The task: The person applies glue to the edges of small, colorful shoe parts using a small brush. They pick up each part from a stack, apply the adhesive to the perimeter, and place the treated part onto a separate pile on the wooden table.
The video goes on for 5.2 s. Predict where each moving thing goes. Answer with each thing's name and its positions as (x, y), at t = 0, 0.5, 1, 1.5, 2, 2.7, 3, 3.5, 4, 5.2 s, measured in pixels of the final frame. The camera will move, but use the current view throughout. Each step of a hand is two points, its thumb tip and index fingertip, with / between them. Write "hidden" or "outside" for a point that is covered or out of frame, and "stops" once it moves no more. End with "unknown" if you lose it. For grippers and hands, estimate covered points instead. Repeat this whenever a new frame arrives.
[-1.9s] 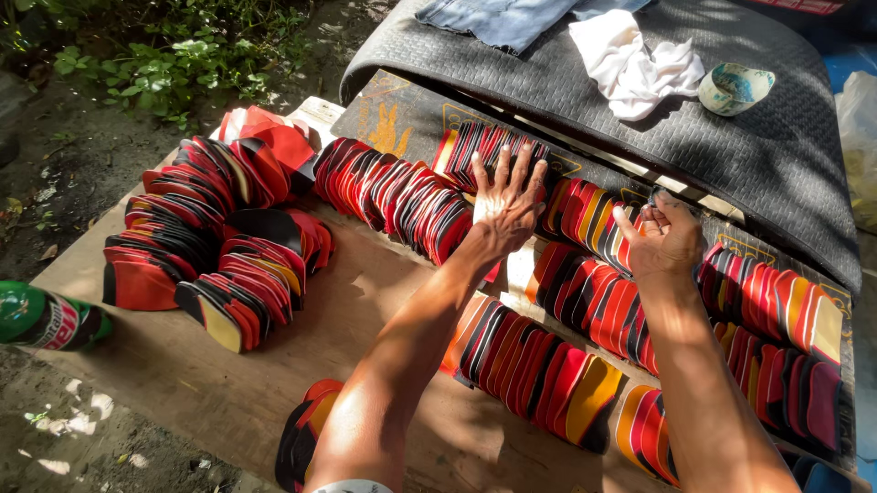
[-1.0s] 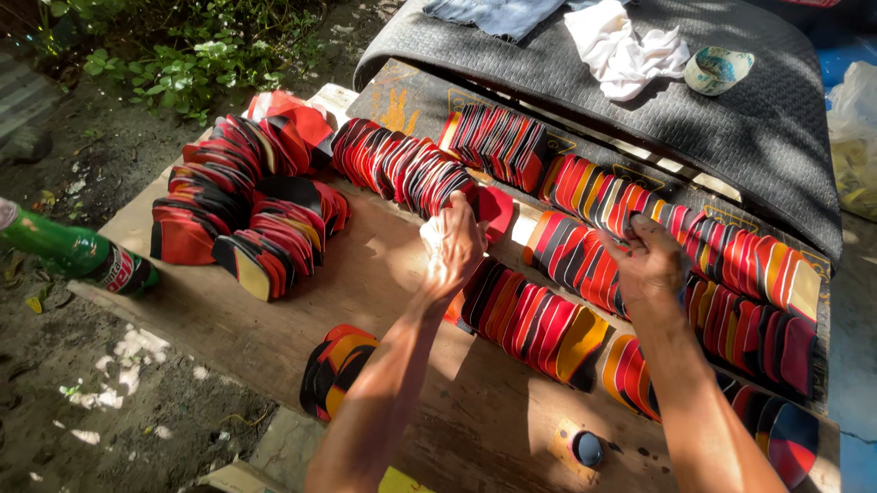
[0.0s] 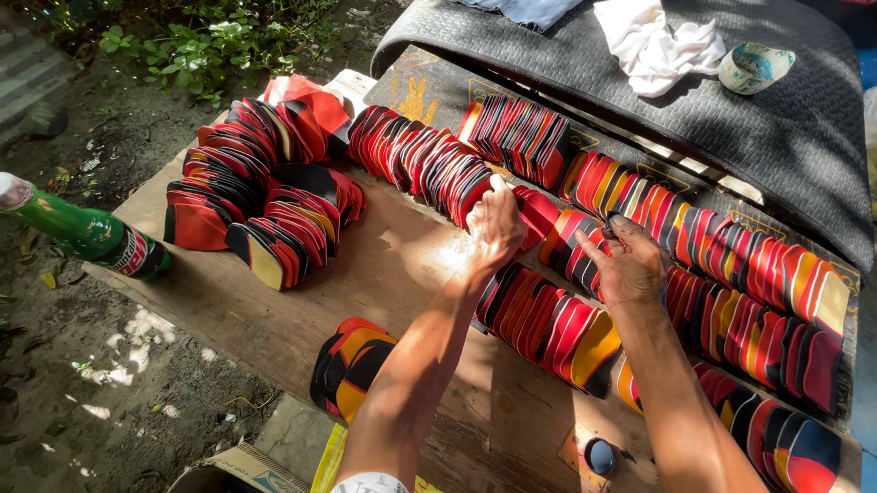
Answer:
stack of mostly red shoe parts: (477, 190) (453, 175) (452, 182) (470, 184) (405, 247) (382, 242) (383, 244) (389, 249) stops
stack of red, black and yellow shoe parts: (688, 308) (688, 308) (688, 308) (688, 308) (688, 308) (688, 308) (688, 308) (688, 308) (688, 308) (723, 331)
small glue brush: (610, 226) (602, 231) (593, 228) (580, 228) (583, 241) (592, 259) (645, 292) outside outside outside
left hand: (508, 208)/(507, 199) (472, 194)/(435, 139) (471, 196)/(435, 148) (489, 192)/(448, 133) (421, 261)/(386, 188) (429, 267)/(452, 221) (416, 282)/(434, 252) (439, 397)/(434, 396) (512, 389)/(501, 400) (675, 279)/(635, 244)
right hand: (620, 223)/(619, 222) (611, 225)/(612, 225) (602, 227)/(604, 225) (590, 226)/(593, 226) (592, 241)/(597, 241) (600, 262)/(604, 260) (662, 302)/(672, 294) outside outside outside

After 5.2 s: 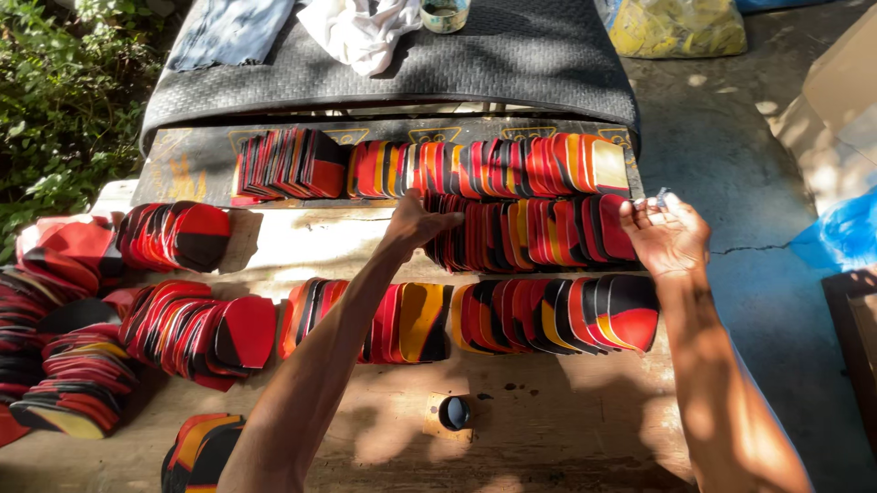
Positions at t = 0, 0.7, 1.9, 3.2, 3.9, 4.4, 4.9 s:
stack of red, black and yellow shoe parts: (532, 233) (526, 232) (600, 216) (511, 207) (441, 189) (304, 228) (230, 228)
small glue brush: (665, 197) (653, 196) (688, 202) (698, 207) (678, 193) (476, 140) (390, 207)
left hand: (464, 214)/(430, 201) (459, 231)/(402, 188) (652, 239)/(576, 171) (532, 229)/(470, 165) (445, 197)/(437, 194) (271, 234)/(283, 210) (188, 246)/(198, 209)
right hand: (671, 194)/(664, 199) (661, 196)/(657, 201) (699, 205)/(686, 207) (713, 202)/(701, 212) (691, 196)/(685, 207) (486, 134)/(482, 151) (393, 199)/(393, 193)

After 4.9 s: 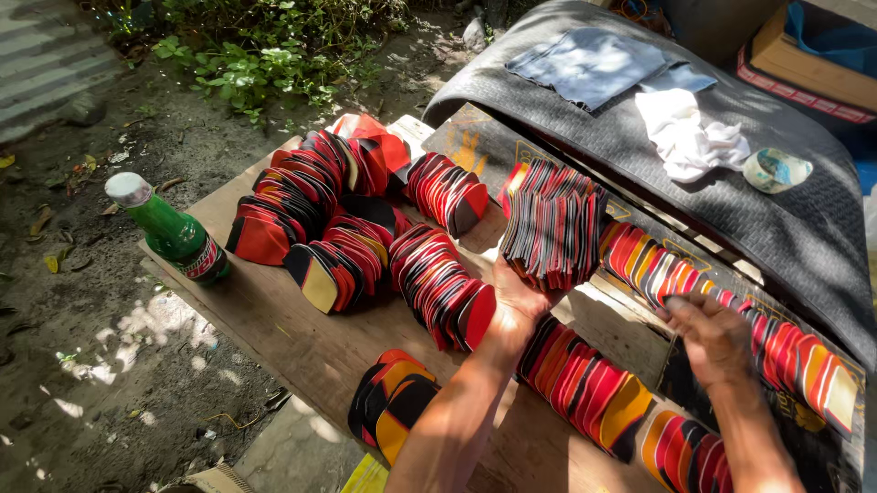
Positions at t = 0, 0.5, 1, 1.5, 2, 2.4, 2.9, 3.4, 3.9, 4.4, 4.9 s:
stack of red, black and yellow shoe parts: (554, 236) (543, 226) (553, 222) (601, 259) (634, 267) (605, 260) (576, 262) (578, 256) (579, 254) (549, 237) (534, 234)
small glue brush: (667, 307) (659, 313) (677, 321) (680, 240) (708, 242) (676, 223) (636, 231) (629, 227) (653, 227) (685, 247) (694, 257)
left hand: (514, 225)/(550, 208) (514, 226)/(545, 212) (515, 212)/(546, 206) (568, 240)/(595, 240) (603, 247)/(612, 249) (567, 236)/(571, 243) (566, 239)/(560, 257) (595, 273)/(547, 217) (587, 295)/(553, 219) (569, 266)/(519, 194) (576, 280)/(574, 227)
right hand: (681, 305)/(678, 298) (666, 313)/(664, 307) (687, 326)/(686, 320) (687, 241)/(682, 247) (717, 240)/(712, 262) (680, 222)/(679, 232) (640, 233)/(641, 235) (632, 233)/(636, 233) (650, 228)/(651, 231) (684, 244)/(688, 243) (689, 260)/(695, 260)

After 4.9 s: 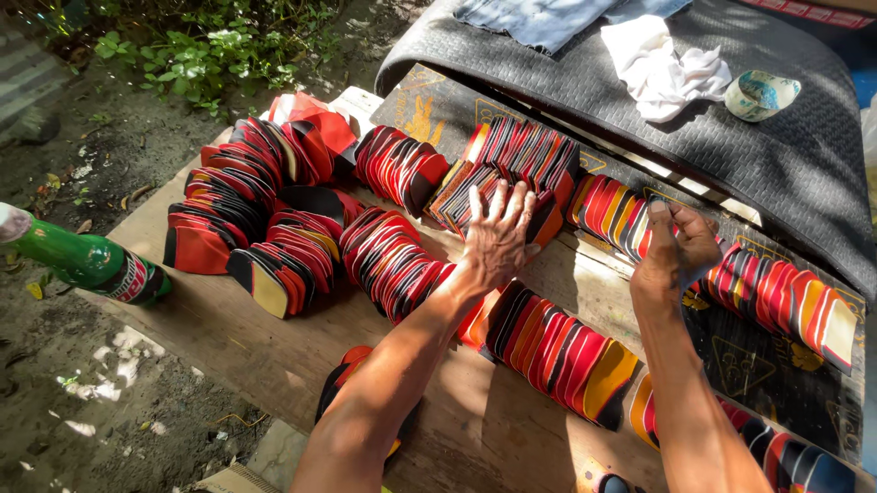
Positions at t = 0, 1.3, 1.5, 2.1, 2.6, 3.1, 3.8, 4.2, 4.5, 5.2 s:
stack of red, black and yellow shoe parts: (491, 203) (489, 234) stops
black and yellow shoe part: (381, 415) (381, 415) (381, 415) (381, 415) (374, 408) (462, 462) (563, 465) (626, 487) outside (632, 484)
small glue brush: (658, 207) outside outside outside outside outside outside outside outside outside
left hand: (541, 246)/(531, 189) outside outside (392, 445)/(379, 394) (392, 447)/(386, 427) (456, 483)/(463, 452) outside/(573, 447) outside/(638, 469) outside/(650, 480) outside/(649, 467)
right hand: (653, 210)/(659, 209) outside outside outside outside outside/(613, 491) outside outside outside outside

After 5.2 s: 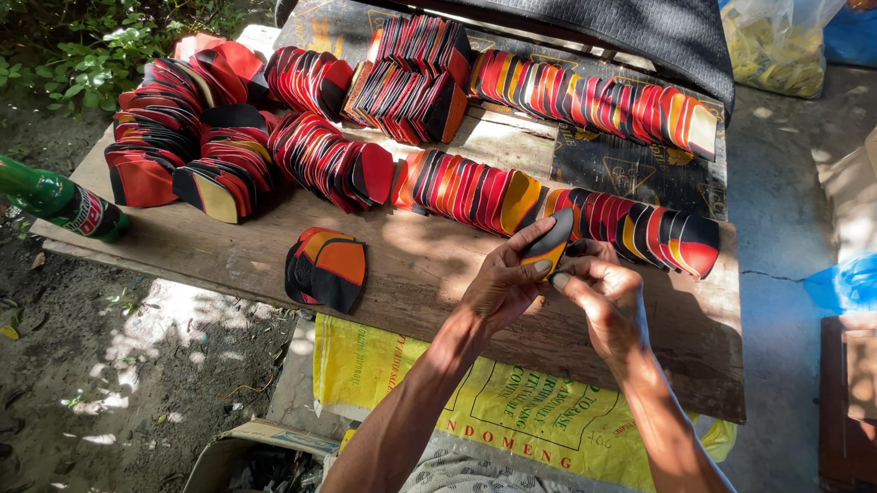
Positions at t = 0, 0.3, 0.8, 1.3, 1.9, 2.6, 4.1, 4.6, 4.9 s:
black and yellow shoe part: (548, 245) (552, 243) (552, 247) (549, 271) (474, 256) (465, 253) (529, 285) (533, 267) (532, 256)
small glue brush: (556, 275) (556, 274) (575, 267) (574, 265) (545, 270) (536, 275) (567, 254) (556, 262) (548, 267)
left hand: (544, 264)/(553, 223) (546, 263)/(557, 221) (544, 264)/(555, 226) (541, 284)/(553, 249) (471, 267)/(478, 233) (461, 264)/(467, 231) (519, 296)/(535, 265) (525, 284)/(539, 244) (527, 276)/(537, 233)
right hand: (563, 281)/(558, 276) (562, 282)/(560, 275) (582, 278)/(581, 271) (579, 275)/(572, 268) (552, 273)/(550, 267) (540, 280)/(539, 273) (578, 262)/(571, 257) (565, 272)/(557, 267) (554, 275)/(549, 267)

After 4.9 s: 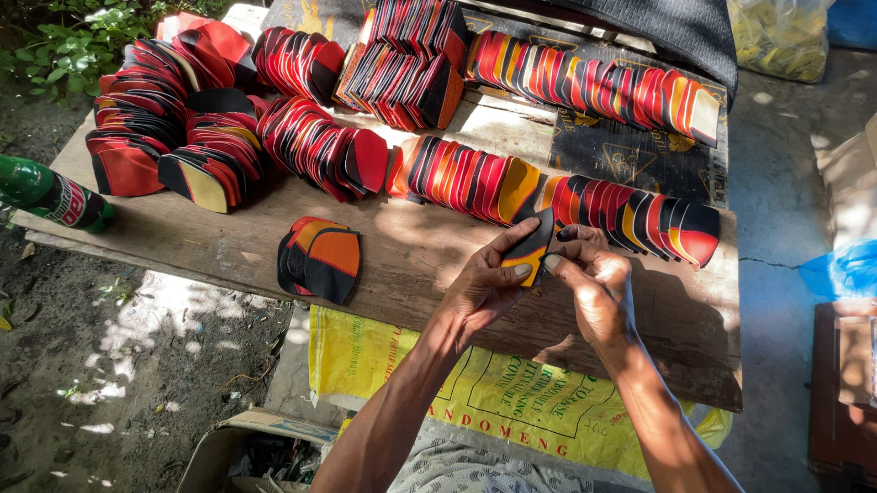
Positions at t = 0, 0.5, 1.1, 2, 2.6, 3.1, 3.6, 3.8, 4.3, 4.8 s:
black and yellow shoe part: (530, 248) (528, 240) (502, 219) (711, 235) stops
small pile of orange and black shoe parts: (319, 259) (319, 259) (319, 259) (319, 259) (319, 259) (319, 259) (325, 258) (325, 261) (326, 257) (383, 267)
small glue brush: (547, 259) (544, 264) (545, 270) (549, 251) (561, 258) (541, 264) stops
left hand: (525, 268)/(535, 224) (526, 256)/(534, 215) (495, 230)/(501, 193) (698, 241)/(708, 218) (583, 167)/(604, 127) (335, 281)/(342, 227) (341, 278)/(337, 236) (338, 275)/(338, 235) (336, 264)/(294, 226) (383, 267)/(363, 239)
right hand: (553, 267)/(548, 259) (551, 271)/(548, 265) (549, 276)/(556, 267) (576, 283)/(585, 276) (590, 276)/(598, 268) (543, 267)/(541, 260) stops

